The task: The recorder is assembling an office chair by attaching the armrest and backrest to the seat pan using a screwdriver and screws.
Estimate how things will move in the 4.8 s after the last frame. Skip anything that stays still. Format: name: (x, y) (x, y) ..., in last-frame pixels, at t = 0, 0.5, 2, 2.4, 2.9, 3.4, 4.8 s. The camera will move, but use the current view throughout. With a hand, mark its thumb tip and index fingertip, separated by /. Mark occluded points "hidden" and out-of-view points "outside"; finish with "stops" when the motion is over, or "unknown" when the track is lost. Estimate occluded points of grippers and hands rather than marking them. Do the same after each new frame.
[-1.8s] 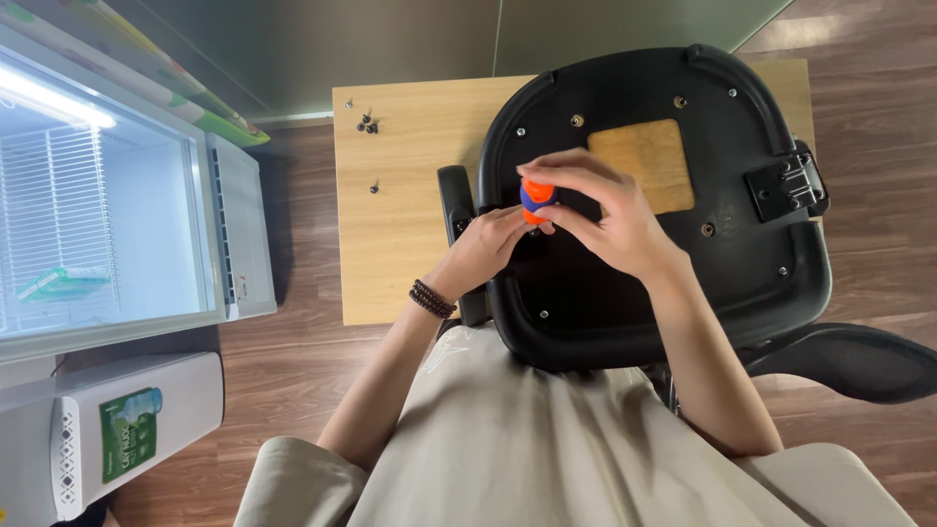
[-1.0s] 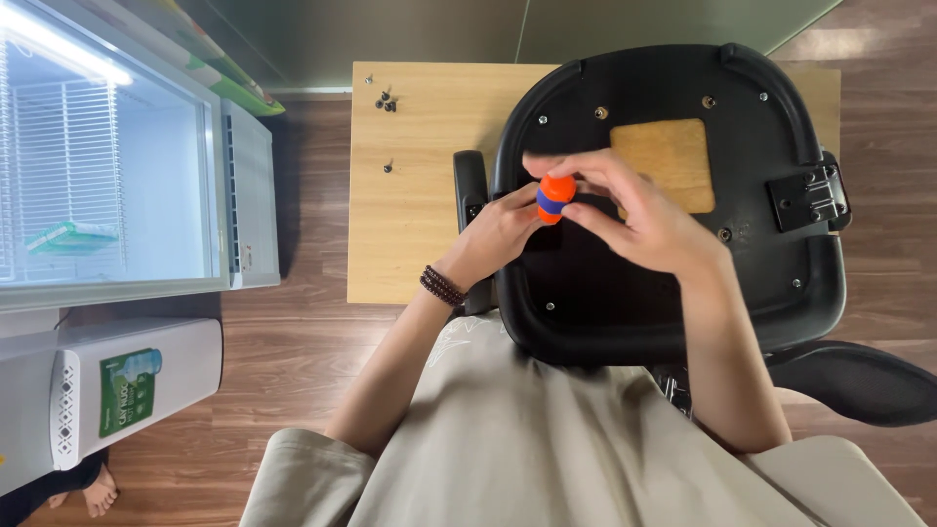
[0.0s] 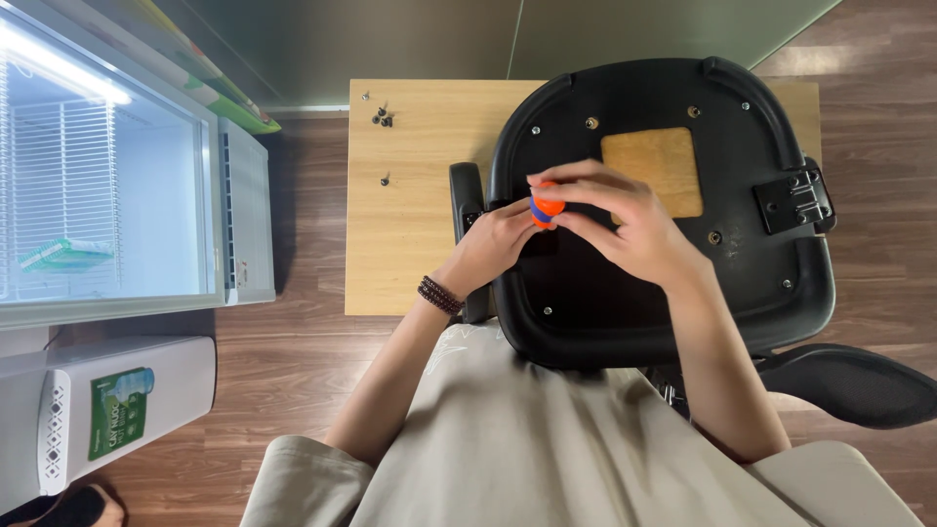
orange and blue screwdriver: (545, 208) (564, 201) (547, 196) (548, 195) (543, 197) (551, 197) (582, 203)
left hand: (539, 228)/(546, 219) (546, 229)/(548, 224) (545, 228)/(554, 220) (542, 229)/(551, 220) (528, 243)/(543, 216) (531, 238)/(544, 216) (395, 193)/(389, 189)
right hand: (554, 224)/(542, 193) (560, 211)/(577, 174) (559, 206)/(548, 184) (553, 204)/(534, 179) (540, 215)/(533, 188) (552, 208)/(545, 174) (590, 215)/(596, 177)

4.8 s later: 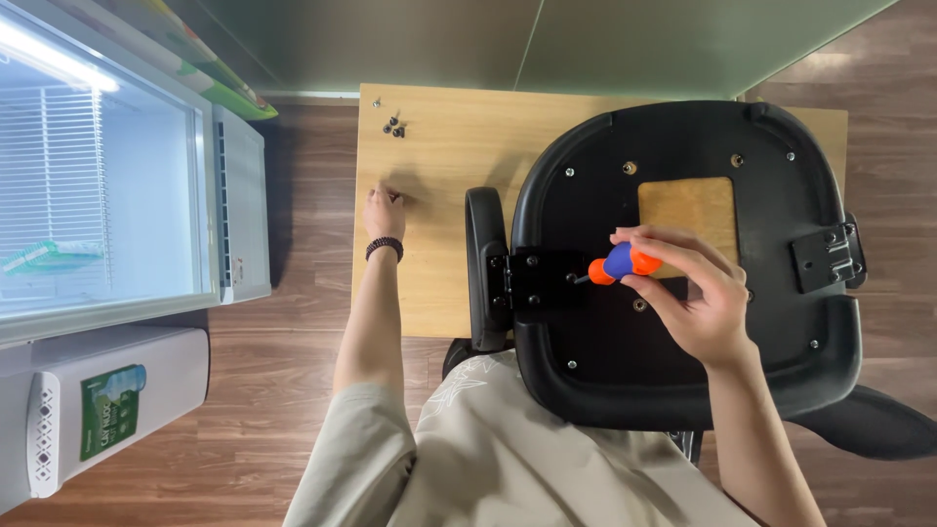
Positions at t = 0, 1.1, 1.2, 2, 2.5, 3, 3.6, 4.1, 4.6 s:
orange and blue screwdriver: (615, 265) (687, 279) (705, 283) (903, 267) (811, 312) (801, 321) (794, 328) (882, 280) (833, 281)
small black screw: (392, 195) (667, 250) (730, 268) outside hidden hidden hidden outside (936, 284)
black armrest with metal bracket: (840, 255) (840, 255) (840, 255) (840, 255) (817, 260) (841, 263) (873, 271) outside outside
left hand: (399, 198)/(393, 193) (609, 238)/(613, 237) (627, 242)/(635, 246) (781, 301)/(790, 205) (768, 295)/(791, 227) (770, 293)/(791, 228) (766, 292)/(782, 235) (766, 293)/(786, 238) (767, 294)/(791, 240)
right hand: (622, 277)/(634, 242) (641, 275)/(655, 243) (657, 278)/(673, 252) (874, 251)/(871, 251) (805, 265)/(791, 270) (799, 272)/(780, 280) (799, 277)/(781, 288) (863, 257)/(869, 250) (798, 275)/(805, 262)

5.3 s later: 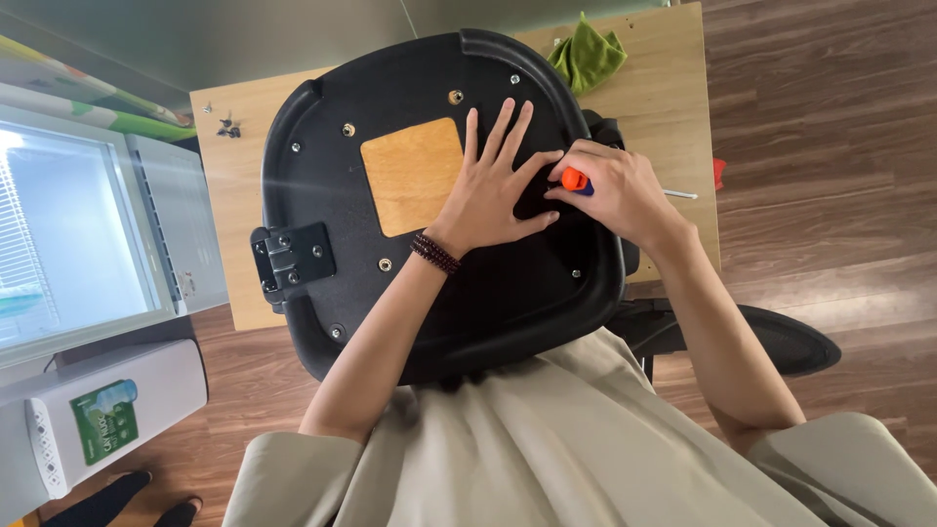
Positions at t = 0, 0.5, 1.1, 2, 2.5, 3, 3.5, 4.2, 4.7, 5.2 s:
orange and blue screwdriver: (584, 183) (587, 187) (587, 197) (583, 203) (581, 195) (591, 194) (584, 187) (626, 133) (619, 136) (598, 155)
right hand: (549, 194)/(561, 180) (545, 195)/(572, 185) (555, 198)/(552, 183) (553, 198)/(555, 184) (544, 194)/(573, 192) (560, 197)/(554, 182) (543, 197)/(566, 181) (629, 118)/(657, 92) (617, 117)/(643, 87) (594, 164)/(594, 101)

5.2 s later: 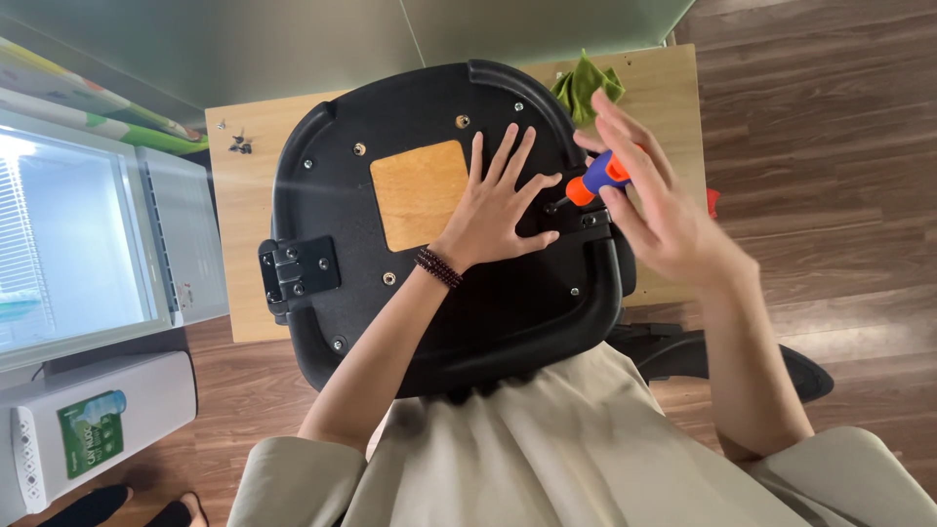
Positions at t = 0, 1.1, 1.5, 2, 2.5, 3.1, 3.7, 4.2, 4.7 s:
orange and blue screwdriver: (596, 179) (581, 191) (578, 183) (580, 186) (579, 180) (584, 196) (586, 175) (602, 172) (576, 184)
right hand: (592, 187)/(592, 128) (581, 212)/(567, 163) (564, 198)/(566, 158) (583, 208)/(575, 154) (560, 194)/(587, 149) (585, 210)/(585, 160) (589, 185)/(591, 128) (598, 181)/(600, 114) (582, 199)/(583, 129)

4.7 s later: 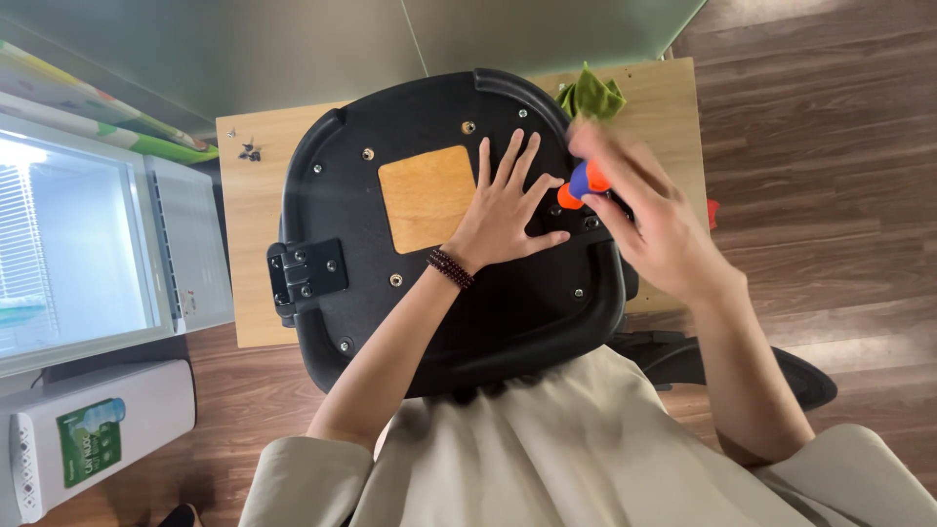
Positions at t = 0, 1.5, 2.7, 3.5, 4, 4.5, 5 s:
orange and blue screwdriver: (581, 183) (605, 179) (582, 175) (583, 188) (583, 181) stops
right hand: (586, 198)/(588, 129) (595, 180)/(623, 132) (587, 194)/(586, 140) (589, 204)/(590, 156) (586, 199)/(588, 149) (586, 191)/(587, 140) (592, 189)/(603, 140)

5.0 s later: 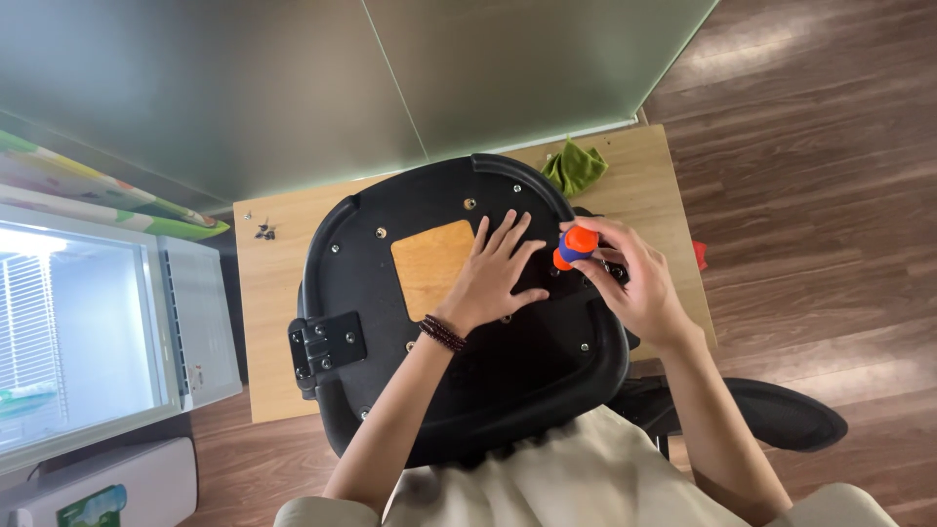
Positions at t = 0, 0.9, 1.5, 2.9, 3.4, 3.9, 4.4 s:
orange and blue screwdriver: (572, 249) (579, 240) (575, 237) (575, 237) (600, 231) (593, 229) (585, 239)
right hand: (577, 259)/(582, 217) (573, 254)/(589, 204) (569, 250)/(583, 201) (565, 246)/(582, 200) (578, 234)/(633, 191) (592, 231)/(603, 192) (583, 244)/(592, 195)

